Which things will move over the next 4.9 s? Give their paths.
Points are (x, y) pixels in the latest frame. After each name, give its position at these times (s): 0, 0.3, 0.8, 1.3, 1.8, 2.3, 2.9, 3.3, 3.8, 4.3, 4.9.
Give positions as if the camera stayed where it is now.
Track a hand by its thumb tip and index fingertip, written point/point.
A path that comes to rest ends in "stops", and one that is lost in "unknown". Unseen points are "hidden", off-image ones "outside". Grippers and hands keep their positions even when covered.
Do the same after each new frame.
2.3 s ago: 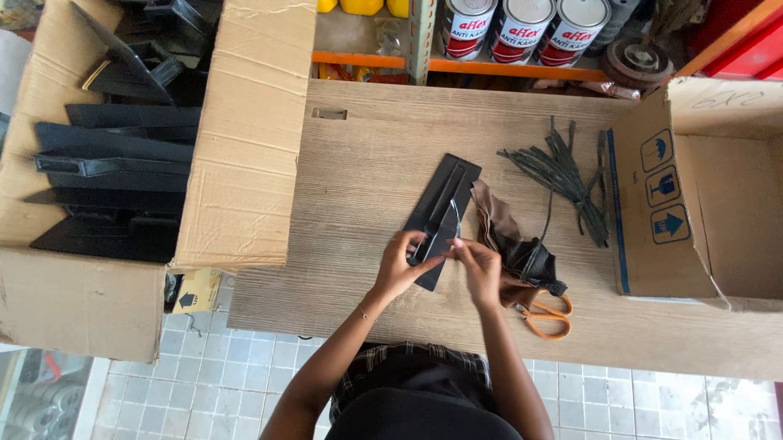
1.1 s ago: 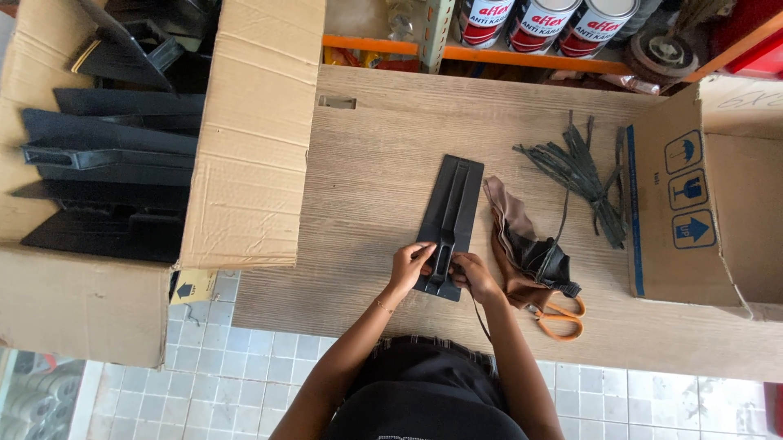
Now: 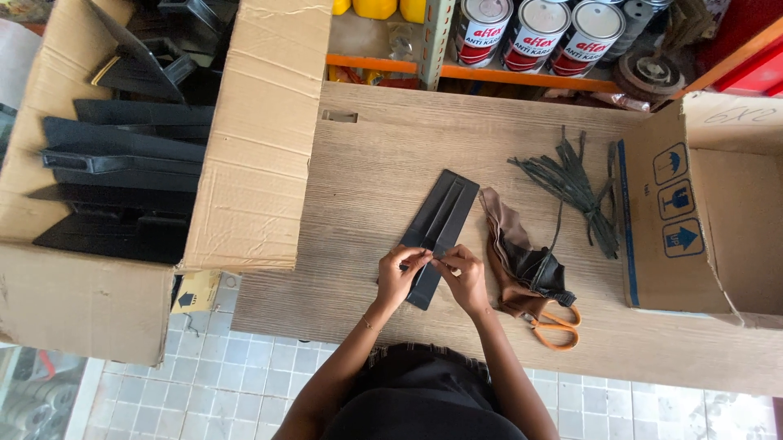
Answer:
thin dark raffia strip: (432, 257) (431, 259) (436, 264) (435, 265) (439, 266) (438, 256) (440, 252) (448, 251) (447, 249) (454, 250) (453, 252)
left hand: (431, 255)/(430, 251) (432, 258)/(428, 256) (436, 263)/(432, 260) (434, 268)/(431, 264) (441, 271)/(437, 258) (437, 257)/(439, 252) (442, 254)/(440, 249) (446, 261)/(447, 246) (441, 256)/(447, 245) (452, 255)/(454, 246) (452, 257)/(456, 258)
right hand: (433, 262)/(437, 267) (431, 264)/(433, 261) (431, 264)/(435, 266) (430, 269)/(433, 269) (440, 268)/(435, 269) (438, 257)/(436, 253) (437, 254)/(436, 252) (451, 251)/(450, 248) (449, 251)/(453, 248) (453, 248)/(457, 246) (450, 254)/(445, 248)

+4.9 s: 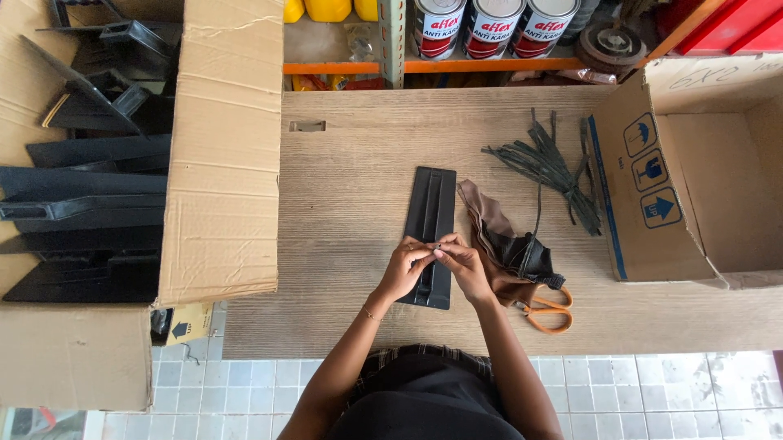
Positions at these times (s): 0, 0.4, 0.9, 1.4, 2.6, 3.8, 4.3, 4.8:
left hand: (435, 255)/(439, 255) (435, 265)/(437, 249) (435, 261)/(425, 242) (435, 269)/(420, 227) (434, 264)/(419, 230) (435, 266)/(426, 227) (433, 255)/(418, 224) (435, 255)/(424, 230)
right hand: (433, 252)/(427, 246) (429, 256)/(431, 251) (437, 252)/(426, 248) (430, 263)/(432, 267) (431, 257)/(428, 254) (427, 257)/(421, 259) (432, 247)/(432, 243) (440, 246)/(436, 245)

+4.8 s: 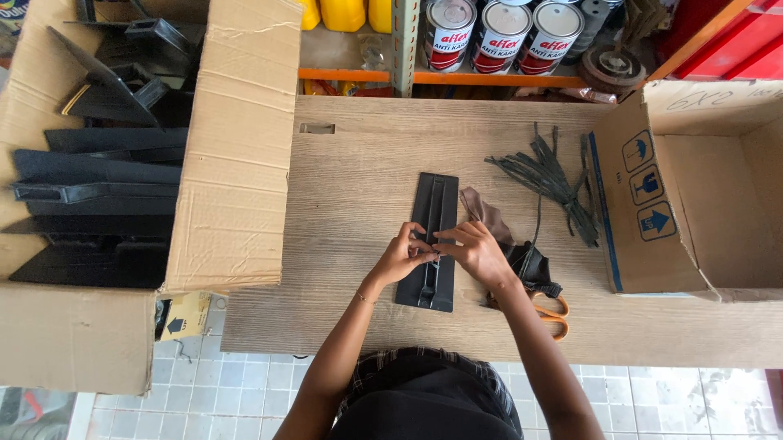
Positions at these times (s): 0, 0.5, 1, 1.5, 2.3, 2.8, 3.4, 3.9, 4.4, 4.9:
thin dark raffia strip: (436, 249) (443, 256) (438, 260) (433, 258) (432, 260) (429, 263) (434, 265) (433, 249) (448, 240) (453, 239)
left hand: (437, 258)/(427, 234) (437, 259)/(438, 226) (436, 257)/(440, 241) (429, 254)/(428, 247) (429, 261)/(423, 258) (428, 261)/(419, 261) (429, 262)/(415, 260) (439, 257)/(420, 242) (451, 245)/(449, 236) (451, 251)/(449, 248)
right hand: (442, 249)/(438, 247) (448, 257)/(450, 257) (434, 270)/(438, 272) (428, 263)/(432, 265) (420, 267)/(430, 269) (428, 272)/(428, 271) (434, 254)/(427, 257) (433, 259)/(433, 256) (443, 254)/(446, 253) (458, 242)/(470, 224)

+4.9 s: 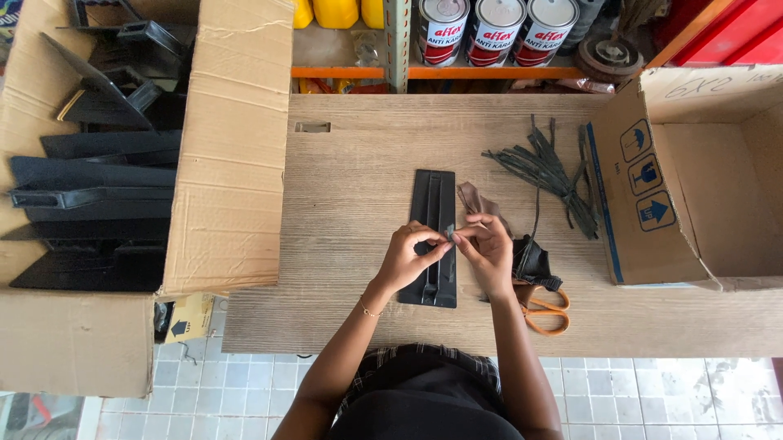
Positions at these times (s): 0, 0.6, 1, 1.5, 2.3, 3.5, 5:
thin dark raffia strip: (450, 235) (452, 238) (450, 238) (447, 234) (450, 243) (422, 215) (464, 249)
thin dark raffia strip: hidden hidden hidden hidden hidden (532, 257) (541, 219)
left hand: (448, 246)/(447, 244) (451, 252)/(440, 236) (446, 254)/(430, 231) (447, 238)/(425, 222) (442, 246)/(421, 255) (344, 194)/(339, 210) (429, 247)/(425, 241)
right hand: (456, 237)/(468, 218) (451, 244)/(488, 235) (451, 244)/(485, 237) (447, 244)/(471, 244) (469, 234)/(484, 244) (602, 260)/(615, 277) (470, 260)/(475, 250)

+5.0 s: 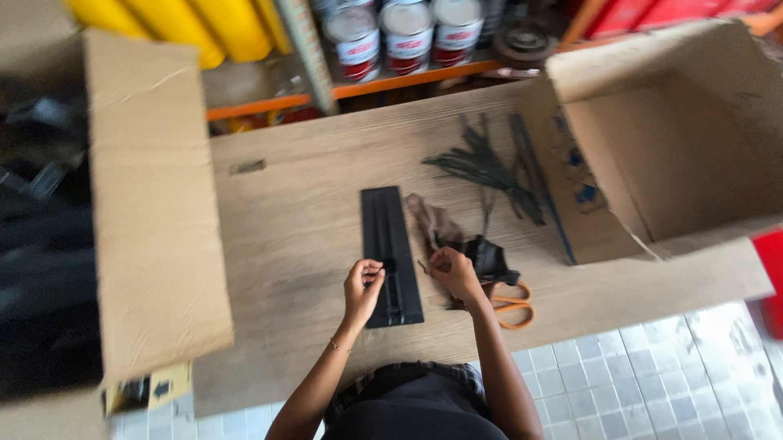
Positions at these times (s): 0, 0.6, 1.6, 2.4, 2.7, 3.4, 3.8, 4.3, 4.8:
thin dark raffia strip: (418, 264) (399, 289) (380, 287) (385, 284) stops
left hand: (383, 270)/(378, 264) (383, 290)/(382, 284) (373, 284)/(371, 281) (385, 289)/(382, 279) (388, 285)/(384, 278) (388, 279)/(376, 272) (387, 294)/(356, 262) (394, 286)/(371, 246) (398, 295)/(392, 273)
right hand: (427, 273)/(430, 262) (394, 295)/(393, 283) (403, 301)/(386, 290) (384, 285)/(384, 283) (385, 286)/(385, 284) (385, 287)/(385, 285) (384, 284)/(382, 280) (395, 279)/(393, 280) (391, 283)/(398, 280)

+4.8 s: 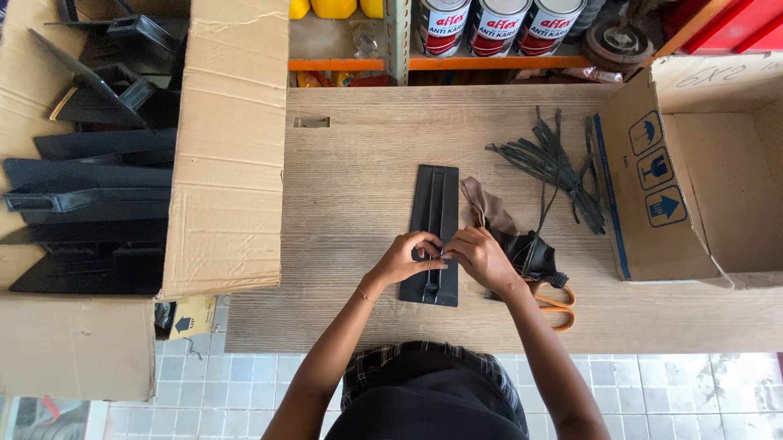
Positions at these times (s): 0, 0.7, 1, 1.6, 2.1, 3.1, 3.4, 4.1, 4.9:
left hand: (446, 269)/(443, 247) (443, 255)/(441, 253) (445, 253)/(444, 254) (449, 263)/(448, 262) (447, 257)/(448, 255) (438, 261)/(436, 256) (441, 257)/(436, 254) (428, 254)/(430, 251) (429, 260)/(426, 257)
right hand: (443, 255)/(449, 254) (463, 241)/(466, 252) (452, 252)/(450, 246) (450, 260)/(452, 263) (455, 247)/(459, 273) (447, 265)/(448, 263) (436, 271)/(438, 271) (426, 258)/(431, 260) (419, 264)/(424, 259)

